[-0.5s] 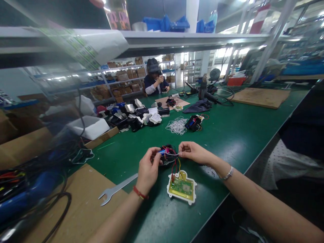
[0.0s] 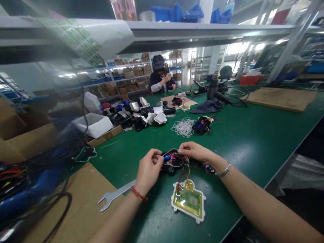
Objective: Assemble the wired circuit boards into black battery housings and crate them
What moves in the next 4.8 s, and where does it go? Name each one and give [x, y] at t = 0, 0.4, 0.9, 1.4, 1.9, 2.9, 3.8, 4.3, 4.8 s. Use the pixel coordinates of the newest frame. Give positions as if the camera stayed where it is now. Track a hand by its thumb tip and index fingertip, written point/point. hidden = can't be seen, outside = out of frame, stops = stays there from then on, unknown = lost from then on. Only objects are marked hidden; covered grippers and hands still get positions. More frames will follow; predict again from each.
thin white gasket loop: [171, 153] [170, 158] [165, 161] [167, 160] [167, 160] [170, 161] stops
left hand: [163, 157]/[162, 155] [161, 161]/[163, 158] [157, 160]/[157, 158] [158, 159]/[158, 156] [157, 160]/[157, 158] [163, 157]/[166, 154] [163, 158]/[166, 154] [160, 156]/[162, 156] [159, 157]/[162, 154]
right hand: [176, 152]/[181, 154] [182, 162]/[182, 159] [174, 163]/[175, 162] [174, 167]/[179, 156] [172, 163]/[179, 155] [176, 157]/[178, 154] [174, 155]/[178, 153] [173, 154]/[177, 153] [174, 157]/[177, 152]

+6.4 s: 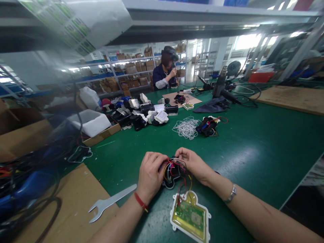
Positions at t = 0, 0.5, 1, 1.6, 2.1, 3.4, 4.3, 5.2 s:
left hand: [167, 161]/[169, 160] [169, 166]/[169, 161] [165, 163]/[166, 160] [166, 164]/[167, 161] [165, 164]/[168, 162] [153, 165]/[162, 161] [148, 194]/[159, 184] [161, 190]/[176, 178]

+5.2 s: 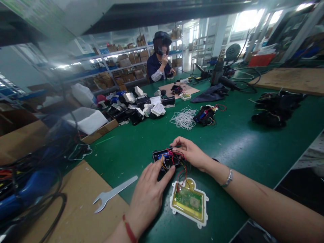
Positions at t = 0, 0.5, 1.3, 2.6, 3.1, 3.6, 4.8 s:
black battery housing with wired circuit board: [166, 159] [166, 158] [167, 160] hidden [184, 84] [190, 84] [190, 84]
black battery housing with wired circuit board: [205, 115] [205, 115] [205, 115] [205, 115] [205, 115] [209, 119] [292, 48]
round black cap with red rim: hidden hidden hidden [202, 159] [202, 159] [202, 159] [211, 162]
left hand: [160, 180]/[173, 168] [156, 184]/[174, 168] [170, 177]/[180, 165] unknown

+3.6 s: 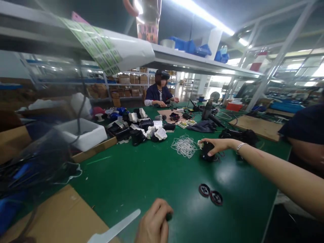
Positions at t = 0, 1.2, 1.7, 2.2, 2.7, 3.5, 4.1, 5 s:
black battery housing with wired circuit board: [208, 151] [266, 121] [202, 151] [172, 192] [173, 201] [183, 217] [175, 204] [170, 204]
round black cap with red rim: [204, 190] [213, 195] [137, 187] [149, 193] [151, 203] [156, 216] [156, 207] [155, 203]
right hand: [210, 156]/[199, 143] [276, 119]/[271, 114] [226, 162]/[208, 146] [181, 206]/[176, 183] [183, 217]/[174, 189] outside/[188, 206] [181, 192]/[175, 192] [178, 182]/[173, 190]

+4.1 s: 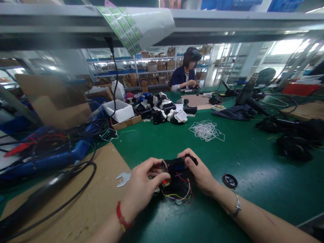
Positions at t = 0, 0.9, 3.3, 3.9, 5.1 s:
round black cap with red rim: [165, 168] [166, 165] [179, 165] [169, 168] [168, 162]
left hand: [168, 175]/[166, 166] [166, 175]/[167, 160] [169, 178]/[177, 167] [166, 176]/[170, 160] [134, 179]/[132, 183]
right hand: [185, 157]/[182, 159] [185, 151]/[181, 158] [186, 148]/[181, 162] [184, 151]/[178, 160] [187, 151]/[181, 155]

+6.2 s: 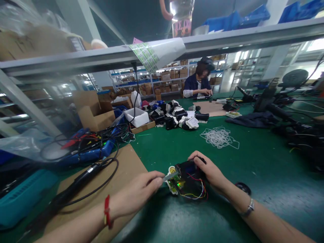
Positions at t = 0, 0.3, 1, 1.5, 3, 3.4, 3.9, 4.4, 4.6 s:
black battery housing with wired circuit board: [191, 172] [196, 180] [194, 170] [205, 153] [193, 169] [190, 173] [192, 173] [190, 173] [189, 173]
silver open-end wrench: [163, 180] [158, 208] [155, 177] [154, 166] [142, 173] stops
round black cap with red rim: [179, 171] [180, 169] [183, 166] [216, 148] [182, 166] [178, 170] [183, 171] [179, 174] [179, 170]
left hand: [162, 182]/[165, 186] [171, 203]/[169, 204] [161, 171]/[167, 172] [159, 168]/[160, 166] [183, 170]/[182, 161] [181, 174]/[178, 165] [177, 177]/[184, 174] [176, 176]/[179, 164] [178, 175]/[179, 165]
right hand: [194, 158]/[191, 162] [204, 174]/[194, 168] [198, 153]/[195, 161] [208, 147]/[208, 143] [186, 180]/[188, 165] [183, 184]/[185, 168] stops

